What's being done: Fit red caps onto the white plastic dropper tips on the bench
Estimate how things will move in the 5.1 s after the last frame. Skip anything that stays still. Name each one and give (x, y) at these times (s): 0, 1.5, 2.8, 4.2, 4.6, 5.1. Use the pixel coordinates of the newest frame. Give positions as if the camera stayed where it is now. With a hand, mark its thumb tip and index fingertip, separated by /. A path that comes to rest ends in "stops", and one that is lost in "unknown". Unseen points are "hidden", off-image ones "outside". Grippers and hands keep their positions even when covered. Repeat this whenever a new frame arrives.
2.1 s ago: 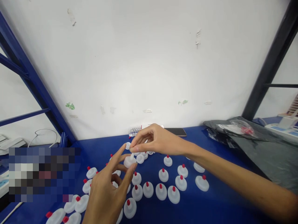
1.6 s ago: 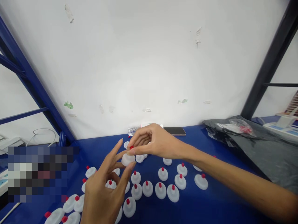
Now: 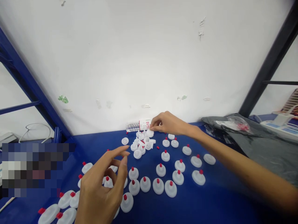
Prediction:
white plastic dropper tip: (149, 133) (128, 160) (151, 160) stops
white plastic dropper tip: (153, 142) (153, 142) (152, 142) (126, 156) stops
small red cap: hidden (136, 141) (151, 154) stops
small red cap: (158, 147) (158, 147) (158, 147) (157, 147) (150, 147) (131, 148)
left hand: (129, 159)/(126, 149) (134, 160)/(131, 155) (125, 156)/(123, 149) (128, 162)/(125, 150) (130, 159)/(125, 147) (131, 159)/(126, 150)
right hand: (152, 130)/(151, 132) (138, 140)/(138, 139) (148, 142)/(150, 142) (162, 146)/(157, 148) (155, 141)/(154, 145) (133, 150)/(132, 152)

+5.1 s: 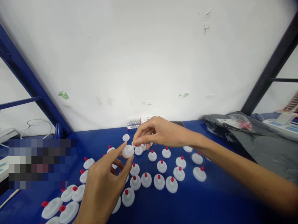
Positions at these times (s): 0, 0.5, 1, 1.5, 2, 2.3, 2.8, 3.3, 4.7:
white plastic dropper tip: (128, 151) (129, 151) (148, 145) (159, 141) hidden hidden hidden hidden hidden
white plastic dropper tip: (149, 143) (149, 143) (149, 143) (149, 143) (150, 143) (144, 144) (128, 153) (126, 153) (135, 151)
left hand: (133, 155)/(128, 146) (135, 155)/(130, 145) (130, 154)/(127, 139) (129, 154)/(129, 142) (129, 154)/(130, 144) (139, 158)/(133, 140) (134, 153)/(129, 147) (131, 151)/(129, 145) (137, 156)/(130, 144)
right hand: (135, 146)/(134, 148) (132, 148)/(127, 152) (156, 134)/(154, 138) (161, 139)/(158, 141) (151, 141)/(151, 139) (146, 141)/(148, 141) (149, 138)/(150, 140) (153, 142)/(153, 144) (141, 149)/(140, 150)

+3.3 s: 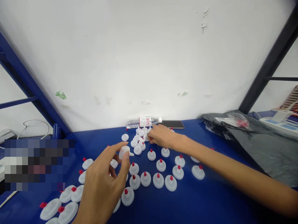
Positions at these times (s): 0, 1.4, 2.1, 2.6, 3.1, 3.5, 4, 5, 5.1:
white plastic dropper tip: (124, 152) (134, 150) (157, 148) stops
white plastic dropper tip: hidden hidden hidden (150, 140) (134, 147) (124, 151) stops
small red cap: hidden (139, 145) (157, 143) stops
left hand: (130, 150)/(128, 145) (136, 155)/(129, 143) (129, 153)/(129, 143) (129, 153)/(130, 145) (138, 157)/(133, 141) (131, 154)/(125, 144) (133, 154)/(127, 146) (132, 152)/(122, 146) (132, 152)/(122, 140)
right hand: (152, 141)/(152, 143) (140, 148)/(138, 149) (152, 142)/(155, 140) (148, 140)/(148, 138) (132, 145)/(129, 138) (142, 135)/(140, 138) (145, 144)/(145, 146) (129, 144)/(128, 139) (129, 144)/(129, 140)

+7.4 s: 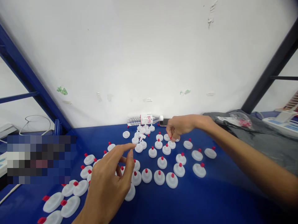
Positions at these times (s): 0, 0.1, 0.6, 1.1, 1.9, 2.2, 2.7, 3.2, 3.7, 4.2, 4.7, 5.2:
white plastic dropper tip: (152, 128) (152, 128) (152, 128) (152, 128) (152, 128) (152, 128) (145, 130) (130, 149) (131, 150) (130, 150) (129, 151) (135, 148)
small red cap: hidden hidden hidden hidden hidden hidden hidden hidden hidden (135, 135) (128, 138) (137, 139)
left hand: (133, 153)/(136, 148) (132, 153)/(136, 148) (131, 154)/(136, 149) (132, 155)/(136, 149) (133, 155)/(136, 150) (132, 154)/(136, 148) (131, 152)/(130, 141) (133, 151)/(132, 144) (136, 152)/(133, 145) (133, 151)/(129, 138) (134, 151)/(126, 135) (137, 150)/(122, 128)
right hand: (175, 142)/(174, 141) (176, 142)/(174, 142) (176, 141)/(174, 140) (170, 139)/(170, 140) (173, 141)/(173, 140) (163, 123)/(163, 123) (145, 128)/(147, 129) (154, 122)/(156, 124) (157, 126)/(158, 125) (134, 136)/(137, 139) (128, 141)/(130, 145) (138, 136)/(133, 144)

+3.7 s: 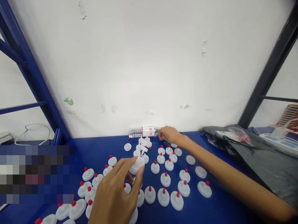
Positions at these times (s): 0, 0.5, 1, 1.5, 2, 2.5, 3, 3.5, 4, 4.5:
white plastic dropper tip: (137, 165) (135, 165) (136, 166) (146, 163) (163, 143) stops
white plastic dropper tip: hidden hidden hidden hidden (148, 158) (148, 158) (148, 158) (149, 153) (137, 163) (137, 165)
left hand: (142, 167)/(139, 159) (138, 165)/(135, 151) (140, 166)/(132, 149) (144, 164)/(129, 141) (137, 163)/(132, 147) (136, 165)/(133, 150) (138, 165)/(135, 154) (139, 165)/(135, 154) (138, 167)/(133, 151) (135, 168)/(136, 152)
right hand: (159, 139)/(160, 138) (143, 150)/(143, 153) (138, 156)/(138, 159) (146, 151)/(140, 158) (160, 140)/(159, 144) (162, 139)/(161, 141) (148, 154)/(144, 155) (148, 150)/(148, 152) (148, 142)/(147, 147) (154, 151)/(153, 151)

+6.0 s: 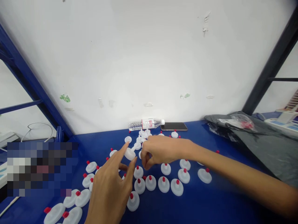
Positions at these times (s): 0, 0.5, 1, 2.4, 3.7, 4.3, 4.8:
white plastic dropper tip: (130, 154) (130, 154) (129, 154) (153, 148) hidden (152, 148) (152, 148)
white plastic dropper tip: (141, 155) (141, 155) (141, 155) (141, 155) (128, 152) stops
small red cap: (135, 139) (132, 137) (130, 135) hidden hidden (151, 143) hidden
right hand: (147, 168)/(148, 171) (148, 168)/(151, 172) (133, 137)/(131, 140) (152, 147)/(152, 144) (141, 160)/(139, 162) (134, 142)/(132, 143) (134, 141)/(129, 144)

